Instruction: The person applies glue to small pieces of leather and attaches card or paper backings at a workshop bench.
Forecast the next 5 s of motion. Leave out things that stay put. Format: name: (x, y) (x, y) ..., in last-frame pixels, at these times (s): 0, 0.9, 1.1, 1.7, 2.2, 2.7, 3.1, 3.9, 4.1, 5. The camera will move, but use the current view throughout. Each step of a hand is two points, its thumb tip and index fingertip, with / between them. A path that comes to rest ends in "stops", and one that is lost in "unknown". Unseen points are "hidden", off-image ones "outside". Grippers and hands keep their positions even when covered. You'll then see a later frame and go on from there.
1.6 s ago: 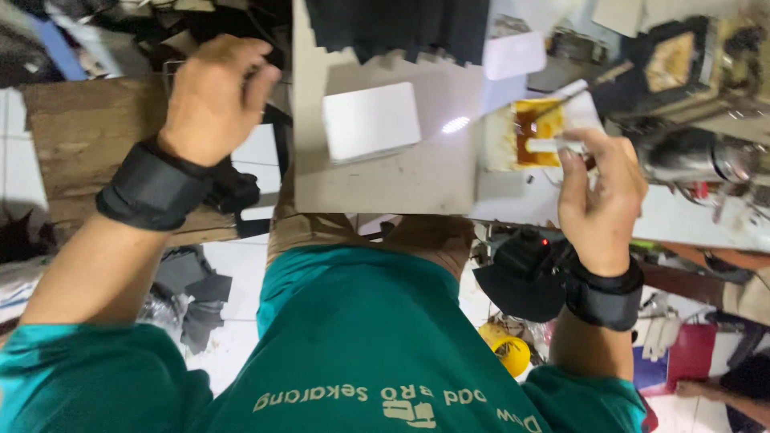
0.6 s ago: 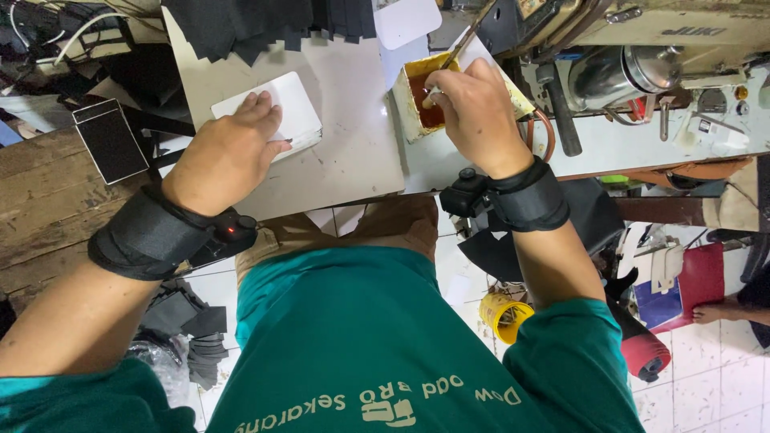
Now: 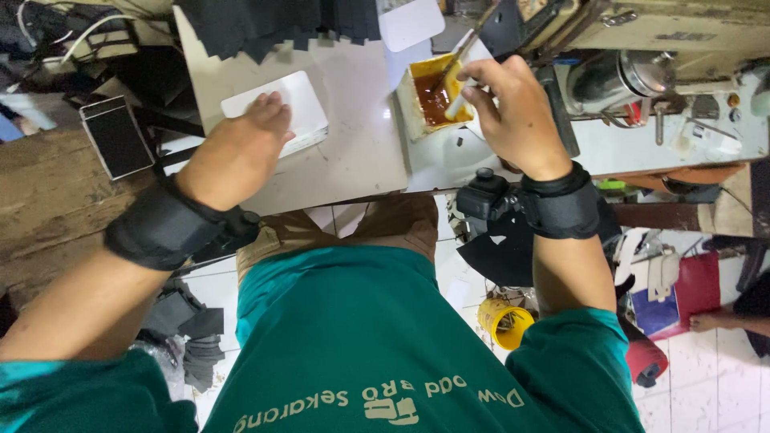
white glue applicator stick: (460, 101) (464, 117) (463, 119) (461, 119) (459, 120) (455, 119) (452, 118) (464, 98) (464, 97) (481, 84)
white card with black leather face: (283, 108) (283, 108) (283, 108) (280, 111) (277, 123) (291, 143) (291, 134) (305, 179) (309, 184) (284, 163)
left hand: (289, 139)/(283, 113) (296, 137)/(283, 116) (298, 131)/(276, 101) (289, 122)/(262, 91) (278, 125)/(274, 124) (311, 183)/(293, 128) (294, 158)/(289, 126) (295, 169)/(319, 143) (295, 171)/(319, 143) (239, 131)/(322, 145)
right hand: (468, 90)/(465, 74) (473, 111)/(469, 93) (471, 113)/(468, 95) (471, 114)/(467, 96) (468, 113)/(464, 95) (462, 114)/(459, 95) (458, 114)/(457, 95) (475, 92)/(476, 75) (473, 91)/(476, 74) (492, 81)/(496, 76)

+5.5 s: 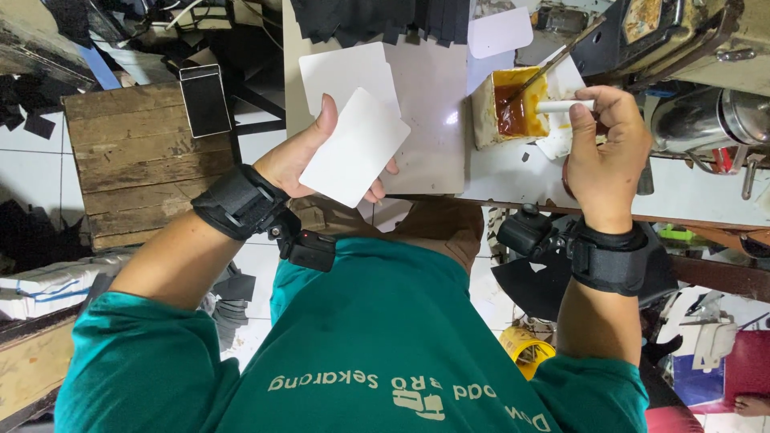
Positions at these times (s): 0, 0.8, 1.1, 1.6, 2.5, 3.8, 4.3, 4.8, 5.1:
white glue applicator stick: (562, 106) (500, 133) (461, 139) (441, 141) (455, 166) (438, 165) (436, 166) stops
white card with black leather face: (355, 148) (391, 170) (397, 181) (396, 186) (375, 153) (217, 135) (218, 133) (218, 131) (212, 121)
left hand: (320, 98)/(395, 125) (394, 161)/(394, 146) (401, 173)/(408, 157) (401, 182)/(409, 164) (374, 149)/(380, 137) (205, 133)/(198, 133) (208, 130)/(203, 131) (206, 124)/(200, 125) (247, 126)/(179, 108)
right hand: (577, 108)/(581, 104) (515, 132)/(517, 117) (467, 143)/(467, 129) (443, 146)/(443, 133) (459, 174)/(457, 159) (446, 166)/(450, 158) (443, 167)/(446, 160) stops

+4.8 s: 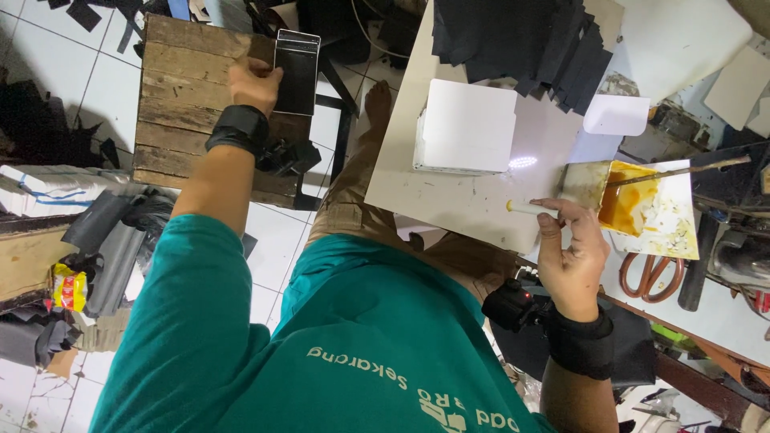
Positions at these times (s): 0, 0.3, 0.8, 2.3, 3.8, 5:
white glue applicator stick: (532, 209) (529, 207) (533, 209) (629, 177) (603, 196) (584, 197)
white card with black leather face: (294, 82) (297, 72) (296, 73) (306, 64) stops
white card with black leather face: (472, 113) (472, 113) (472, 113) (534, 107) (539, 223) (529, 225)
left hand: (280, 69)/(272, 67) (323, 88)/(261, 44) (313, 95)/(271, 43) (499, 102)/(501, 84) (524, 209)/(547, 198) (506, 210)/(527, 194)
right hand: (541, 213)/(546, 207) (537, 213)/(543, 206) (542, 213)/(546, 204) (629, 175)/(633, 168) (599, 203)/(613, 190) (583, 205)/(597, 192)

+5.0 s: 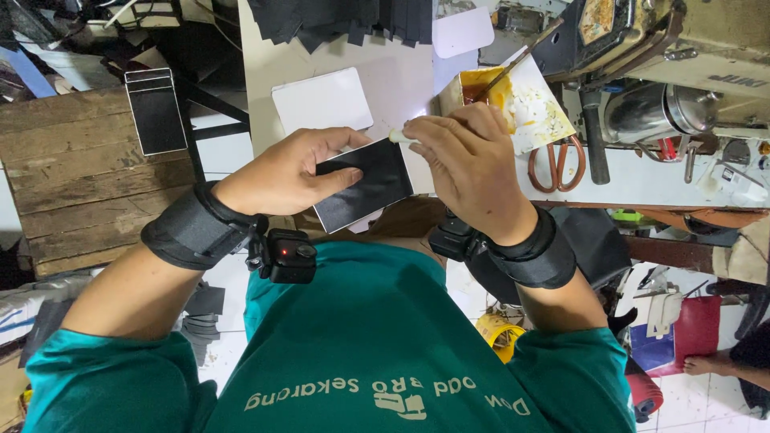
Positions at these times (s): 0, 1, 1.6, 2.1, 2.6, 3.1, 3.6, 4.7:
white glue applicator stick: (405, 137) (411, 179) (403, 183) (404, 185) (418, 181) (511, 120) (507, 110) (503, 118)
white card with black leather face: (362, 184) (96, 148) (154, 147) (159, 149) (156, 137) stops
white card with black leather face: (321, 105) (321, 105) (321, 105) (321, 105) (321, 105) (321, 105) (328, 107) (264, 45)
left hand: (359, 177)/(378, 154) (111, 151)/(104, 144) (157, 150)/(153, 146) (161, 153)/(157, 152) (132, 139)/(128, 139) (313, 139)/(295, 90) (332, 147)/(328, 112) (237, 49)/(237, 29)
right hand: (411, 145)/(410, 129) (420, 182)/(413, 168) (411, 184)/(405, 172) (414, 186)/(407, 173) (427, 183)/(422, 169) (526, 128)/(525, 117) (509, 108)/(512, 95) (512, 102)/(514, 90)

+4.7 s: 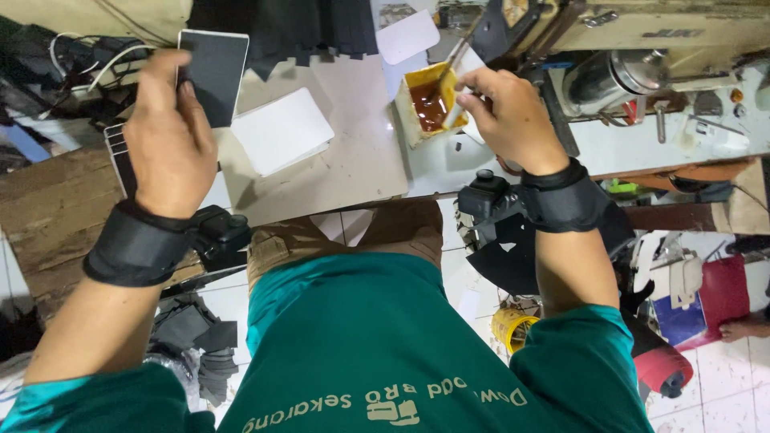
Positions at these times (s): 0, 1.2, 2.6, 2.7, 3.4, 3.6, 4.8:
white glue applicator stick: (457, 111) (464, 115) (371, 152) (370, 152) (380, 189) (396, 183) (366, 176)
white card with black leather face: (212, 78) (306, 167) (337, 208) (338, 208) (324, 194) (307, 179) (164, 195)
left hand: (186, 86)/(182, 68) (302, 161)/(297, 123) (339, 190)/(345, 178) (340, 190)/(345, 180) (325, 176)/(335, 167) (298, 167)/(309, 161) (150, 198)/(144, 197)
right hand: (463, 95)/(463, 82) (475, 109)/(475, 92) (376, 153)/(373, 138) (375, 152)/(371, 136) (390, 190)/(380, 175) (405, 188)/(395, 170) (375, 173)/(372, 159)

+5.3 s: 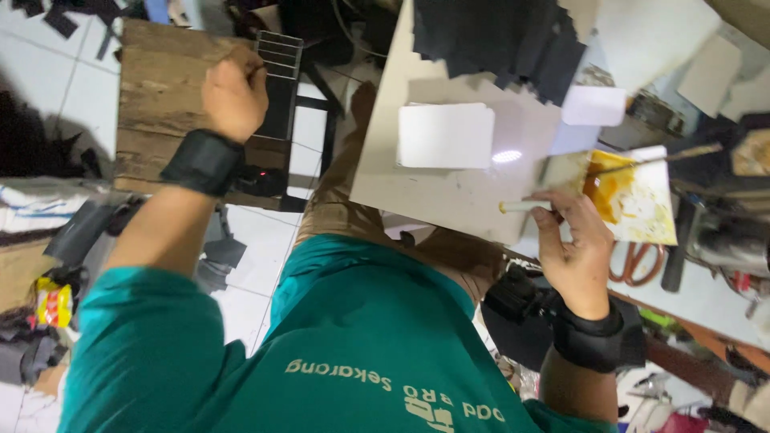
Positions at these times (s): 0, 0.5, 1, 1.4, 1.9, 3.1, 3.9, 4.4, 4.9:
white glue applicator stick: (525, 206) (575, 211) (605, 209) (613, 208) (607, 206) (538, 187) (525, 218) (551, 217) (515, 182)
white card with black leather face: (445, 135) (445, 135) (458, 120) (486, 123) (452, 122) (474, 218) (470, 199) (450, 180) (455, 206)
left hand: (259, 71)/(255, 65) (460, 146)/(460, 85) (455, 121)/(443, 84) (464, 133)/(460, 128) (445, 141)/(458, 83) (486, 211)/(500, 189) (479, 190)/(495, 178) (448, 170)/(458, 152) (454, 196)/(469, 173)
right hand: (538, 210)/(540, 196) (586, 214)/(595, 202) (622, 215)/(625, 201) (636, 215)/(634, 200) (628, 210)/(627, 196) (540, 199)/(552, 186) (529, 230)/(535, 216) (559, 223)/(562, 211) (527, 195)/(532, 184)

